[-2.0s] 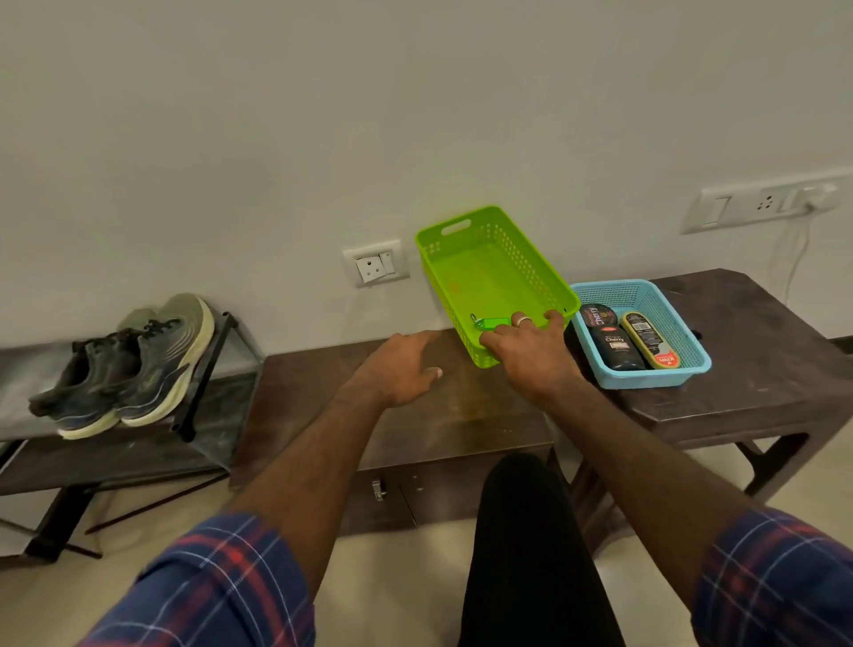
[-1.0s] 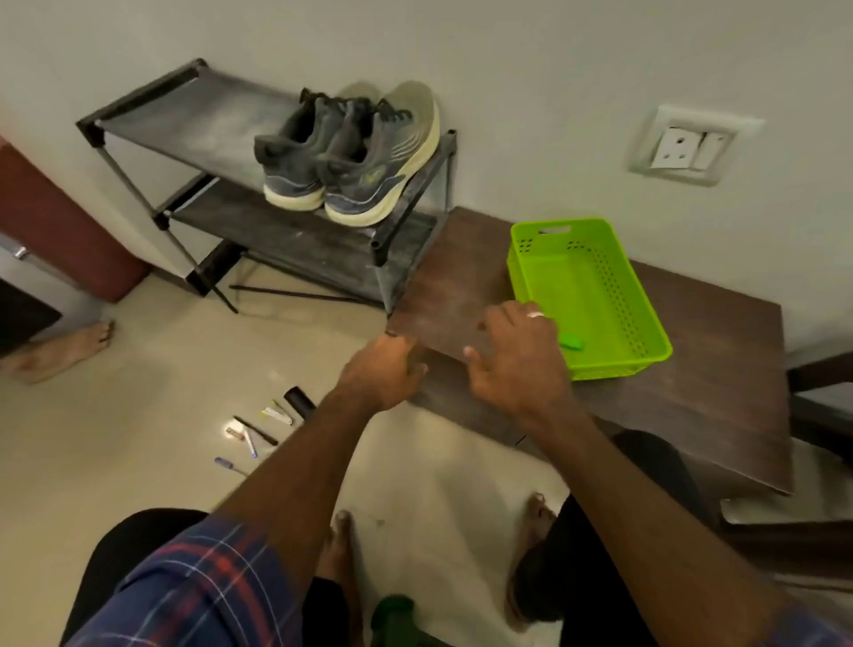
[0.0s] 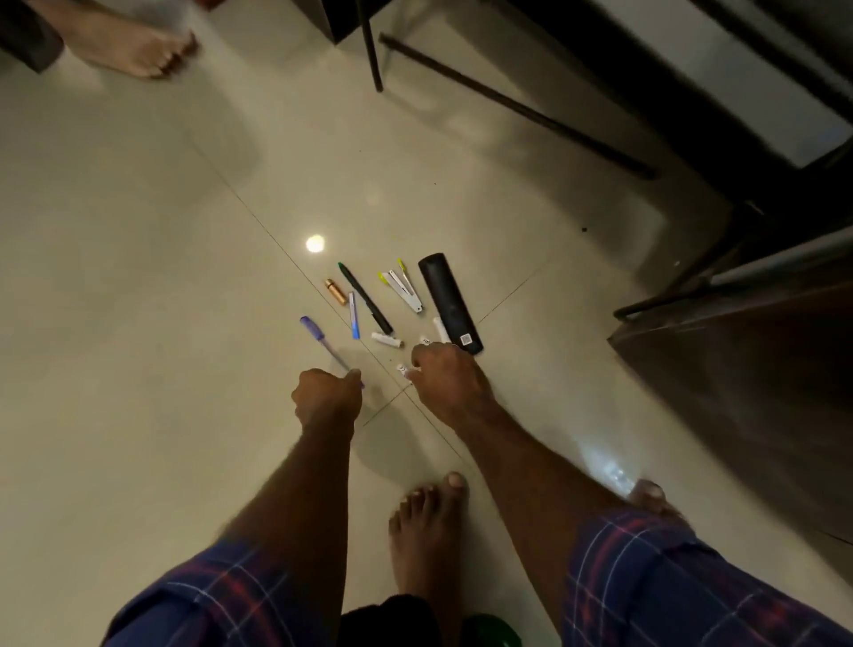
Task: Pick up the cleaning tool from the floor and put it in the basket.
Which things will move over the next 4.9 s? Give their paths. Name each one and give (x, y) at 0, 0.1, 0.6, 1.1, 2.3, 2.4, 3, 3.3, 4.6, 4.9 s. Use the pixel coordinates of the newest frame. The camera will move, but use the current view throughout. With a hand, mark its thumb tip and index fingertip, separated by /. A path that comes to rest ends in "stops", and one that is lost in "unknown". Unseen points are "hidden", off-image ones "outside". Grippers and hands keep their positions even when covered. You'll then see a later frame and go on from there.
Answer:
blue-capped ballpoint pen: (327, 345) (326, 345) (334, 341) (363, 317) hidden hidden hidden hidden hidden hidden
short blue and white pen: (353, 315) (353, 315) (353, 315) (353, 315) (353, 315) (353, 315) (353, 315) (353, 315) (376, 303) (470, 275)
black remote control: (450, 303) (450, 303) (450, 303) (450, 303) (450, 303) (450, 303) (450, 303) (450, 303) (436, 283) (526, 297)
silver and yellow stapler: (404, 288) (404, 288) (404, 288) (404, 288) (404, 288) (404, 288) (404, 288) (404, 288) (416, 291) (490, 291)
white battery: (386, 340) (386, 340) (376, 332) (410, 324) outside outside hidden hidden hidden hidden
left hand: (362, 364)/(338, 385) (358, 361)/(334, 381) (360, 375)/(350, 377) (378, 360)/(378, 365) unknown
right hand: (409, 368)/(418, 364) (392, 375)/(405, 354) (376, 341)/(387, 330) (408, 330)/(411, 326) outside outside (748, 399)/(738, 354) (507, 354)/(512, 349) (432, 310)/(448, 286) (494, 317)/(516, 307)

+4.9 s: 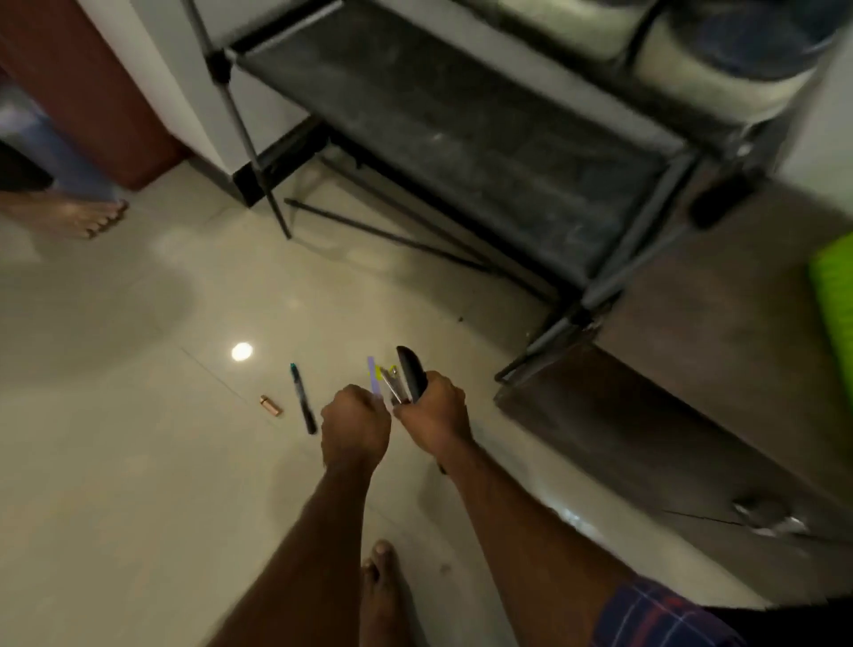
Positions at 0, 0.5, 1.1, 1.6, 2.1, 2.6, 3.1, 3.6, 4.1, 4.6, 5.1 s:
short blue and white pen: (373, 376) outside hidden hidden hidden hidden hidden hidden hidden hidden outside
black remote control: (417, 384) outside outside outside stops
silver and yellow stapler: (392, 384) outside hidden hidden outside hidden hidden hidden hidden hidden hidden
black pen with green tip: (304, 398) (304, 398) (304, 398) (304, 398) (304, 398) (304, 398) (304, 398) (304, 398) (305, 391) (409, 386) outside
copper-coloured battery: (271, 406) (271, 406) (271, 406) (271, 406) (271, 406) (271, 406) (273, 400) (276, 399) (287, 409) (380, 383) outside
pair of white batteries: (365, 428) (365, 428) (365, 428) (365, 428) (365, 428) (365, 428) (360, 412) (353, 391) (384, 404) (430, 423) hidden
left hand: (374, 395)/(376, 418) outside outside outside (358, 409)/(351, 420) (291, 410)/(280, 415) (295, 395)/(272, 408) (301, 397)/(275, 410) (297, 406)/(293, 423) (391, 388)/(383, 411) outside
right hand: (396, 404)/(411, 393) outside outside outside (482, 421)/(472, 406) (351, 427)/(355, 413) (354, 433)/(346, 412) (356, 393)/(343, 382) (322, 412)/(326, 407) (428, 425)/(434, 417) outside

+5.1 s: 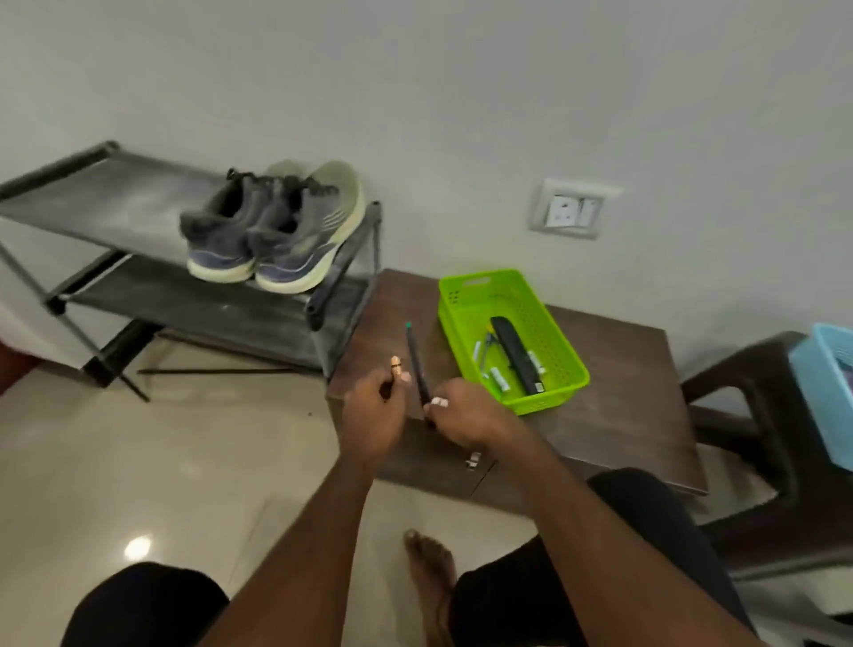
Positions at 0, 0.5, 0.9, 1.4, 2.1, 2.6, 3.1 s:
green plastic basket: (509, 339) (509, 339) (509, 339) (494, 345) (765, 314) outside outside
black pen with green tip: (417, 368) (469, 355) (503, 347) stops
pair of white batteries: (437, 403) (720, 447) outside outside stops
left hand: (404, 376)/(396, 399) (491, 333)/(480, 334) (489, 346)/(477, 342) (480, 354)/(473, 347) (794, 295)/(773, 296) outside outside
right hand: (428, 409)/(440, 420) (523, 348)/(522, 344) (538, 342)/(537, 332) (577, 349)/(581, 339) outside outside outside

